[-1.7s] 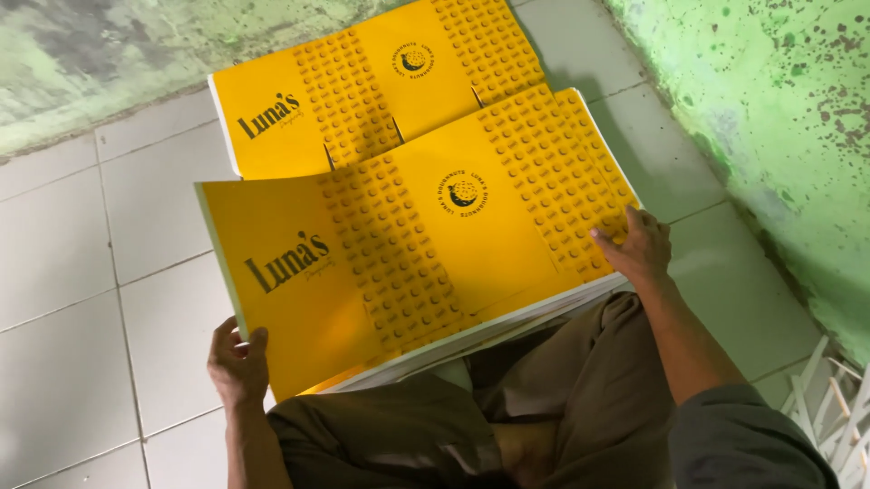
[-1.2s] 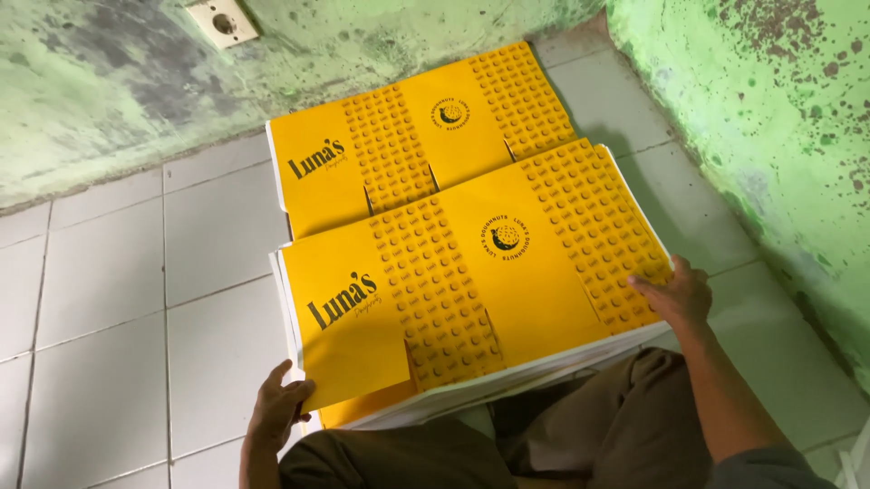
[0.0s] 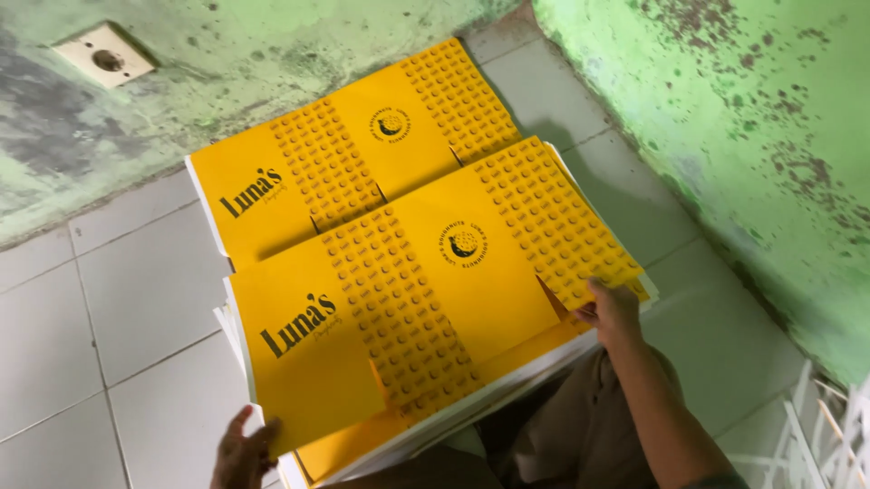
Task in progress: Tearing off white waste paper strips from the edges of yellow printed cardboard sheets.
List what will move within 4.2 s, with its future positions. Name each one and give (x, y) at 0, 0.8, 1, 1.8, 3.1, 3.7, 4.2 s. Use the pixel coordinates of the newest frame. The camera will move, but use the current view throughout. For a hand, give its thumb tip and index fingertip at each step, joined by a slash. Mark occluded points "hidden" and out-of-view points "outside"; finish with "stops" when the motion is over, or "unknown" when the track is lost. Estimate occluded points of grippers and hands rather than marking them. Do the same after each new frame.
yellow printed cardboard sheet: (424, 283) (365, 148) (362, 145) (364, 150) (363, 192) stops
left hand: (277, 420)/(250, 408) (246, 275)/(226, 279) (250, 275)/(233, 278) (244, 294)/(239, 295) (281, 406)/(263, 410) (286, 435)/(280, 433) (295, 411)/(285, 406)
right hand: (590, 281)/(590, 286) (518, 153)/(516, 160) (508, 148)/(506, 155) (518, 149)/(538, 135) (586, 313)/(596, 280) (567, 335)/(570, 312) (566, 332)/(568, 310)

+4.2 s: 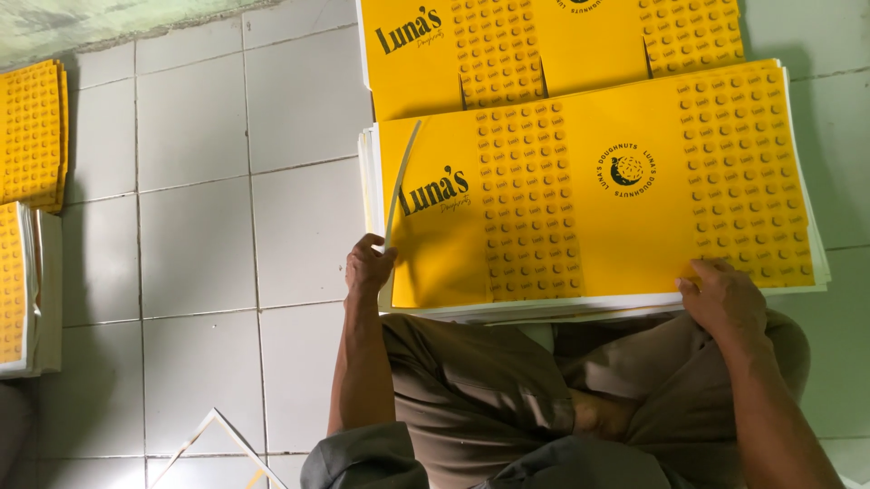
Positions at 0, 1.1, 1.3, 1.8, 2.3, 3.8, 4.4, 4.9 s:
yellow printed cardboard sheet: (582, 197) (582, 197) (582, 197) (582, 197) (589, 194) (592, 183) (593, 185) (589, 178)
long white paper strip: (571, 302) (529, 291) (521, 284) (534, 289) (549, 283) (568, 274) stops
left hand: (392, 251)/(383, 244) (348, 199)/(361, 199) (399, 272)/(413, 266) (534, 280)/(522, 295) (550, 279)/(545, 279) (569, 240)/(554, 254) (558, 244)/(552, 268) (549, 249)/(543, 259)
right hand: (683, 283)/(695, 263) (545, 291)/(537, 283) (555, 286)/(547, 283) (570, 303)/(577, 298) (586, 284)/(593, 278) (563, 277)/(576, 261) (564, 276)/(571, 269) (606, 257)/(608, 273)

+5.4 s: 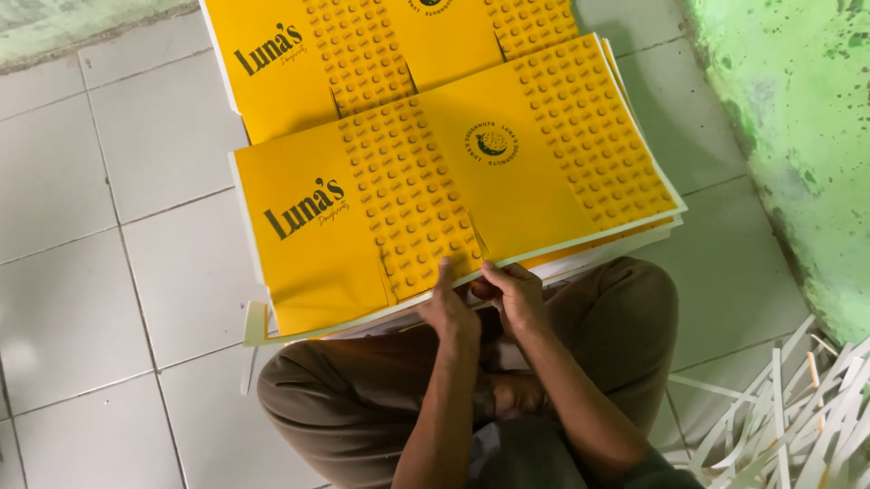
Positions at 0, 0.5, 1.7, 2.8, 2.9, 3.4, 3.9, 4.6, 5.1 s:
yellow printed cardboard sheet: (451, 183) (457, 174) (461, 176) (447, 187) (452, 185) (449, 181) (454, 167) (450, 171) (448, 163)
long white paper strip: (469, 277) (473, 273) (473, 283) (464, 279) (466, 273) (468, 260) stops
left hand: (450, 262)/(434, 274) (467, 250)/(452, 262) (456, 269)/(445, 285) (489, 259)/(492, 274) (491, 254)/(489, 262) (506, 236)/(509, 244) (500, 238)/(493, 253) (558, 219)/(545, 242) (551, 215)/(541, 232)
right hand: (477, 262)/(487, 277) (489, 258)/(503, 273) (494, 247)/(499, 264) (508, 261)/(516, 261) (516, 255)/(524, 261) (548, 231)/(554, 234) (566, 227)/(569, 233) (566, 222)/(566, 231) (596, 212)/(596, 224)

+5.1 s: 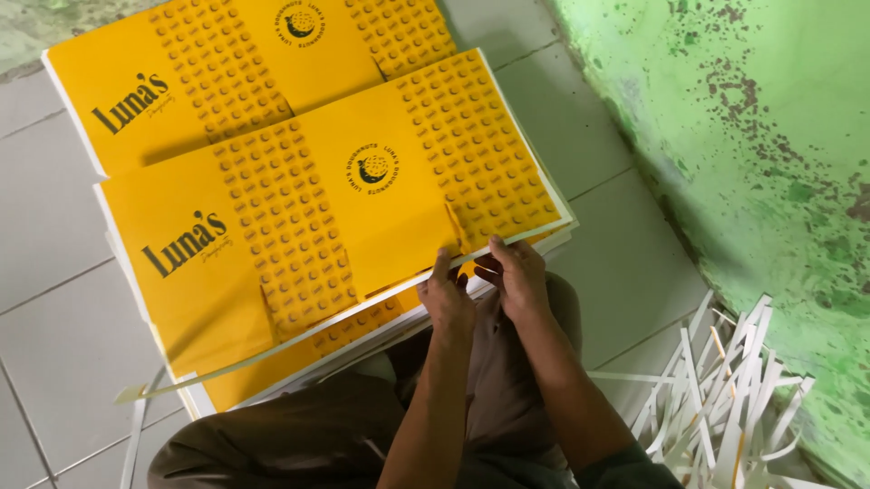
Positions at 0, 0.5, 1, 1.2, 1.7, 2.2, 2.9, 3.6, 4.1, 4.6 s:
yellow printed cardboard sheet: (333, 211) (306, 224) (304, 229) (300, 232) (295, 232) (296, 237) (306, 251) (302, 267) (305, 266) (306, 261)
long white paper strip: (374, 302) (374, 312) (375, 328) (370, 325) (370, 324) (371, 333) (530, 263) (441, 360) (451, 359) (458, 342)
left hand: (446, 246)/(443, 263) (435, 245)/(439, 266) (486, 216)/(488, 232) (484, 216)/(478, 245) (485, 223)/(481, 246) (504, 251)/(509, 283) (436, 120)/(426, 103) (463, 140)/(435, 132) (455, 123)/(425, 122) (456, 111)/(429, 108)
right hand: (491, 236)/(496, 246) (514, 212)/(522, 226) (496, 222)/(512, 237) (505, 213)/(516, 236) (505, 219)/(506, 221) (483, 187)/(486, 183) (491, 167)/(490, 142) (476, 107)/(479, 128) (481, 156)/(489, 172) (502, 196)/(511, 206)

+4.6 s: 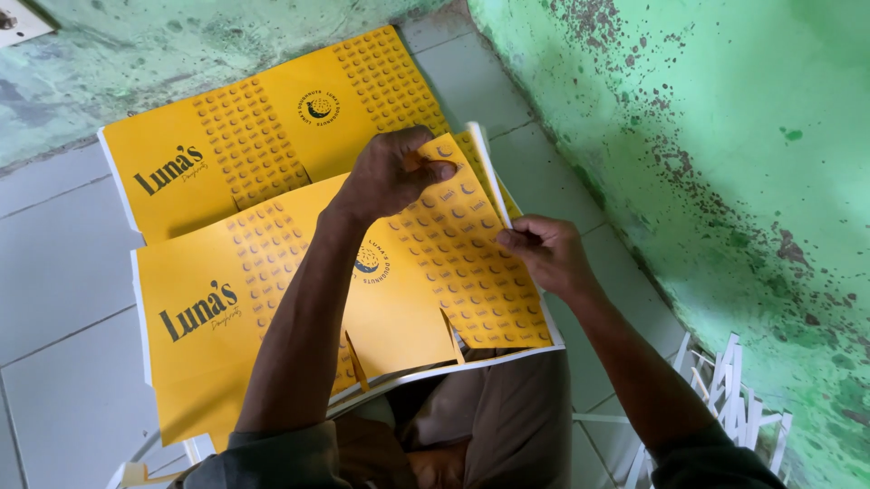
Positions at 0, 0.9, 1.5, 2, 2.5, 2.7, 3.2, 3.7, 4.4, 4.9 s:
yellow printed cardboard sheet: (333, 292) (346, 296) (354, 291) (355, 293) (358, 288) (352, 289) (356, 284) (349, 284) (346, 286) (354, 282)
long white paper strip: (462, 367) (474, 372) (482, 361) (484, 364) (484, 358) (481, 355) (480, 353) (482, 342) (428, 351) (385, 371)
left hand: (458, 172)/(437, 170) (461, 163)/(441, 164) (467, 160)/(445, 159) (465, 152)/(414, 146) (463, 147)/(415, 145) (459, 142)/(413, 139) (460, 140)/(414, 138) (450, 139)/(417, 144) (400, 395)/(392, 367) (345, 395)/(340, 378)
right hand: (496, 239)/(504, 247) (532, 246)/(531, 256) (537, 236)/(544, 255) (555, 260)/(557, 272) (568, 268)/(565, 275) (563, 292)/(558, 283) (566, 287)/(562, 292) (570, 284)/(567, 286) (488, 317)/(483, 306) (436, 345)/(437, 349)

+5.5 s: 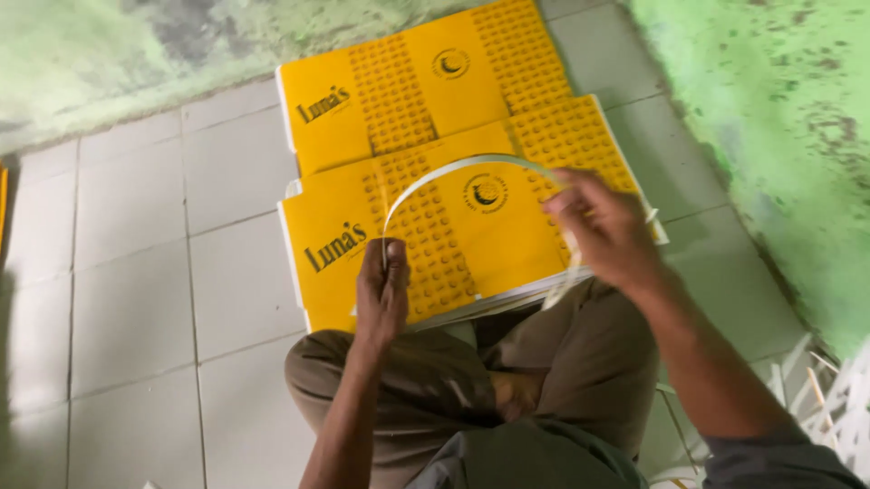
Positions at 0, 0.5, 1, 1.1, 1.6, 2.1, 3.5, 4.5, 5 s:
yellow printed cardboard sheet: (455, 215) (455, 215) (455, 215) (455, 215) (455, 215) (455, 215) (466, 215) (432, 114) (420, 84)
long white paper strip: (476, 159) (772, 289) outside outside outside hidden hidden hidden hidden
left hand: (390, 245)/(408, 254) (735, 358)/(723, 315) (688, 397)/(700, 358) (671, 396)/(681, 361) (576, 324)/(575, 309) (380, 299)/(344, 275) (334, 314)/(327, 316) (298, 188)/(291, 187) (304, 179)/(295, 174)
right hand: (559, 206)/(552, 177) (683, 334)/(675, 320) outside outside unknown

